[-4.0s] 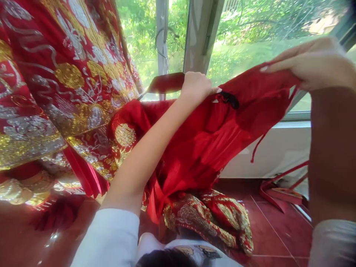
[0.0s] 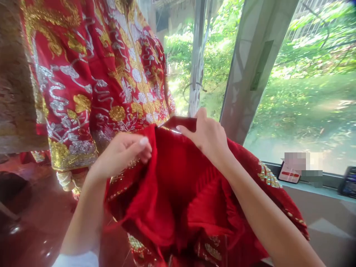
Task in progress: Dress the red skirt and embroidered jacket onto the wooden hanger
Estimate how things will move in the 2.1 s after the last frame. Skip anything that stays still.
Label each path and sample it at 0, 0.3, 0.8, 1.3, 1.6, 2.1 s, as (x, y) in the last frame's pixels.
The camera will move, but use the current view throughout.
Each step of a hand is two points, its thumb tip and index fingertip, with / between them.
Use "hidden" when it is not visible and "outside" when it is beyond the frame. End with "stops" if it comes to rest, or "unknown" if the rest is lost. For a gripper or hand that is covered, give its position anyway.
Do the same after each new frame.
red skirt with gold embroidery: (186, 197) (186, 189) (186, 193) (184, 187) (190, 192) (193, 194)
left hand: (144, 132)/(146, 143) (150, 129)/(149, 135) (128, 146)/(130, 150) unknown
right hand: (179, 126)/(195, 120) (179, 127)/(195, 120) (180, 128)/(194, 120) (182, 127)/(191, 121) (190, 130)/(194, 121) (241, 147)/(253, 162)

